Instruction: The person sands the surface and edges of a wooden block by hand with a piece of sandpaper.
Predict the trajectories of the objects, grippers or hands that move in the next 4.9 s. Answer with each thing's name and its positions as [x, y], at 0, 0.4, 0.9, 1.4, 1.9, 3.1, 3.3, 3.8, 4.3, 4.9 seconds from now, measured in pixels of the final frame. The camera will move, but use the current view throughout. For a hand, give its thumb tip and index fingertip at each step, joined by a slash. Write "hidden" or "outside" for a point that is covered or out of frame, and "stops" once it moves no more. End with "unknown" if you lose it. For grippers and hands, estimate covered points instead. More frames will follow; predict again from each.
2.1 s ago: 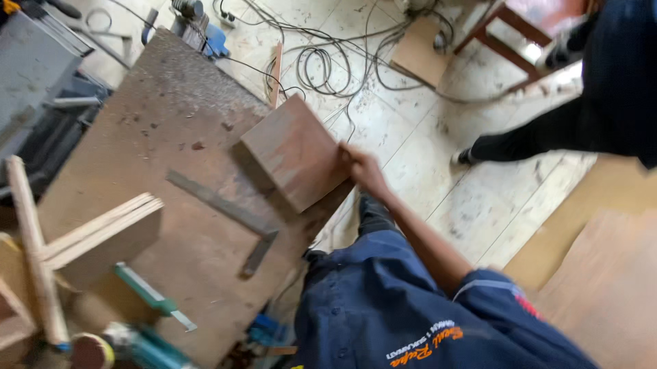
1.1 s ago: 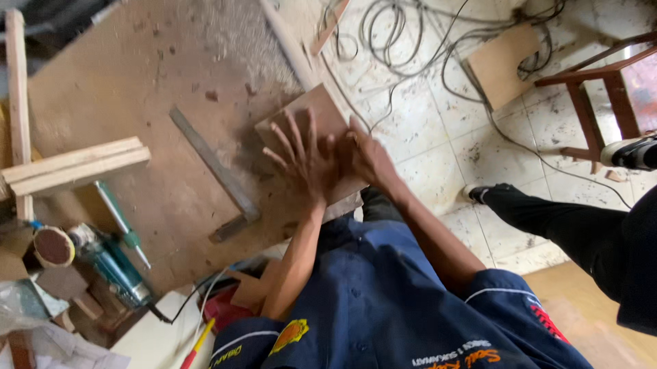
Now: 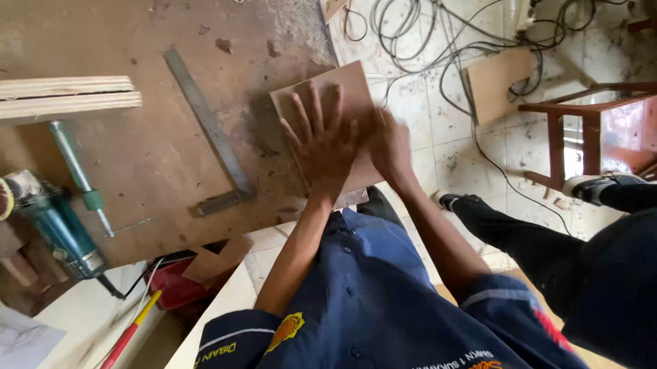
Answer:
piece of dark sandpaper: [378, 117] [380, 125] [384, 135] [387, 145] [387, 156] [376, 121] [394, 161] [390, 159] [386, 157] hidden
right hand: [381, 135]/[375, 119] [364, 114]/[364, 108] [369, 127]/[366, 114] [380, 146]/[377, 136] [388, 159]/[384, 145] [383, 120]/[371, 118] [393, 162]/[388, 153] [377, 138]/[371, 122] [381, 167]/[380, 148] [366, 109]/[362, 114]

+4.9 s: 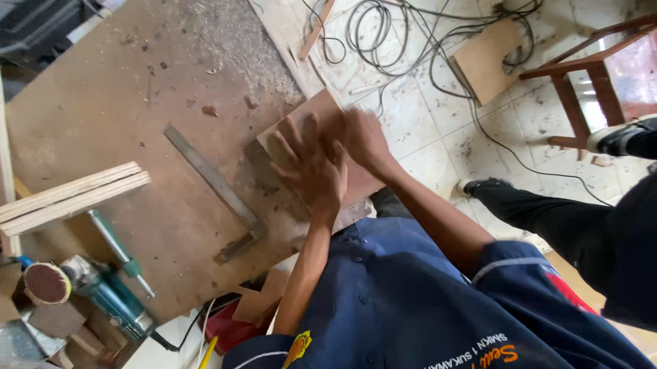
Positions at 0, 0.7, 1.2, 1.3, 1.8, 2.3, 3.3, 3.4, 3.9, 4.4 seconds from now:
brown rectangular wooden block: [321, 153] [317, 154] [323, 152] [319, 152] [318, 161] [315, 160] [320, 152] [318, 151] [320, 138] [327, 135]
piece of dark sandpaper: hidden hidden hidden [359, 135] [381, 173] [372, 166] [362, 129] [373, 156] [375, 153] [363, 134]
left hand: [335, 142]/[314, 116] [335, 141]/[312, 116] [334, 139]/[309, 116] [334, 138]/[310, 115] [334, 143]/[314, 119] [334, 145]/[314, 118] [338, 139]/[319, 109] [338, 137]/[317, 108] [339, 130]/[318, 103] [340, 129]/[317, 104]
right hand: [348, 129]/[347, 134] [372, 170]/[374, 170] [361, 106]/[348, 94] [366, 150]/[354, 124] [382, 178]/[376, 155] [363, 165]/[359, 145] [363, 142]/[351, 122] [373, 159]/[361, 132] [379, 163]/[366, 144] [368, 152]/[353, 129]

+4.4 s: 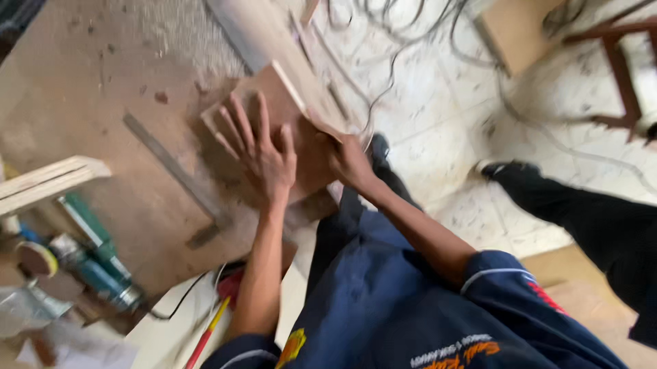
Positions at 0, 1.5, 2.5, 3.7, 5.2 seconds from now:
brown rectangular wooden block: [272, 134] [265, 147] [269, 146] [268, 143] [263, 146]
piece of dark sandpaper: [322, 130] [326, 138] [339, 170] hidden hidden
right hand: [329, 150]/[310, 125] [326, 139]/[319, 130] [341, 180]/[338, 161] [335, 154]/[336, 154] [325, 117]/[332, 119]

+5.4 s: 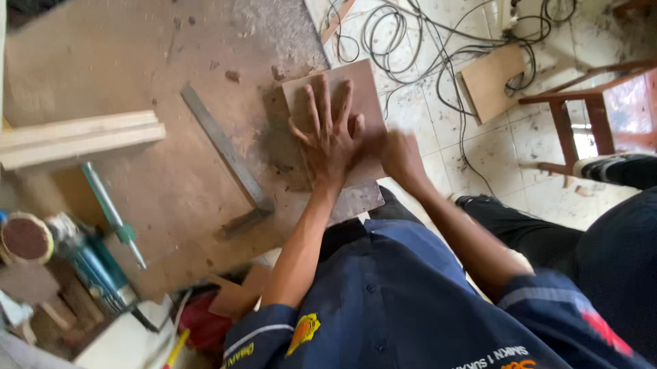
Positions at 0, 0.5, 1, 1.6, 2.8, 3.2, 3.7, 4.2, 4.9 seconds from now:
brown rectangular wooden block: [336, 124] [339, 126] [340, 126] [340, 136] stops
piece of dark sandpaper: hidden hidden hidden [474, 93] [403, 153] [405, 146] [396, 135] [392, 101] [408, 167]
left hand: [359, 117]/[350, 84] [362, 119]/[356, 88] [366, 117]/[355, 83] [356, 120]/[328, 93] [360, 104]/[355, 95] [364, 100]/[354, 93] stops
right hand: [387, 142]/[388, 149] [383, 149]/[386, 148] [399, 152]/[396, 164] [497, 81]/[493, 79] [402, 163]/[402, 136] [406, 155]/[397, 134] [402, 144]/[392, 121] [398, 112]/[388, 92] [412, 170]/[405, 150]

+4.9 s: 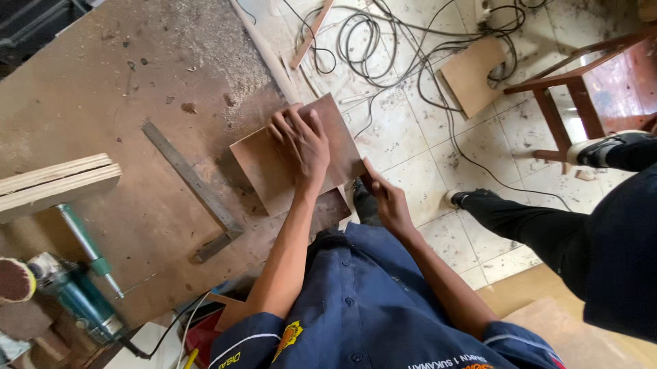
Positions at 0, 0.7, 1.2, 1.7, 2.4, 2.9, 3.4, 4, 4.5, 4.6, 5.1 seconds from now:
piece of dark sandpaper: [368, 173] [365, 181] [359, 154] [366, 179] [343, 107] [338, 98] [359, 140] [363, 160] [439, 226] [456, 219] [387, 188]
left hand: [311, 114]/[299, 109] [311, 116]/[299, 116] [311, 116]/[301, 112] [311, 117]/[301, 112] [310, 115]/[300, 111] [309, 115]/[300, 113] [311, 113]/[303, 111] [308, 112]/[301, 109] [306, 110]/[304, 94] [311, 108]/[307, 92] [323, 99]/[312, 84]
right hand: [372, 176]/[362, 157] [369, 182]/[363, 162] [366, 176]/[359, 145] [368, 179]/[363, 158] [350, 112]/[338, 103] [341, 109]/[330, 92] [355, 137]/[349, 126] [363, 154]/[357, 147] [440, 236]/[427, 224] [457, 226]/[449, 213] [390, 196]/[386, 173]

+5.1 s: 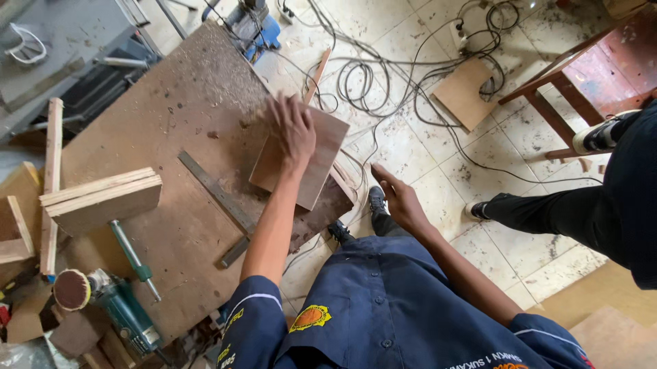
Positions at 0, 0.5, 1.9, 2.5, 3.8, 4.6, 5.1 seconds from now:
brown rectangular wooden block: [299, 156] [304, 155] [314, 156] [311, 153] [305, 147] [308, 152] [308, 154]
piece of dark sandpaper: [379, 175] [384, 173] [341, 125] [329, 105] [353, 149] [332, 115] [338, 123]
left hand: [314, 108]/[305, 100] [290, 149]/[296, 135] [324, 150]/[303, 127] [325, 148]/[302, 125] [325, 148]/[305, 122] [322, 152]/[300, 126] [323, 147]/[300, 124]
right hand: [383, 181]/[375, 162] [384, 181]/[376, 161] [340, 127]/[328, 114] [332, 111]/[321, 100] [358, 160]/[351, 146] [336, 120]/[331, 118] [340, 121]/[336, 124]

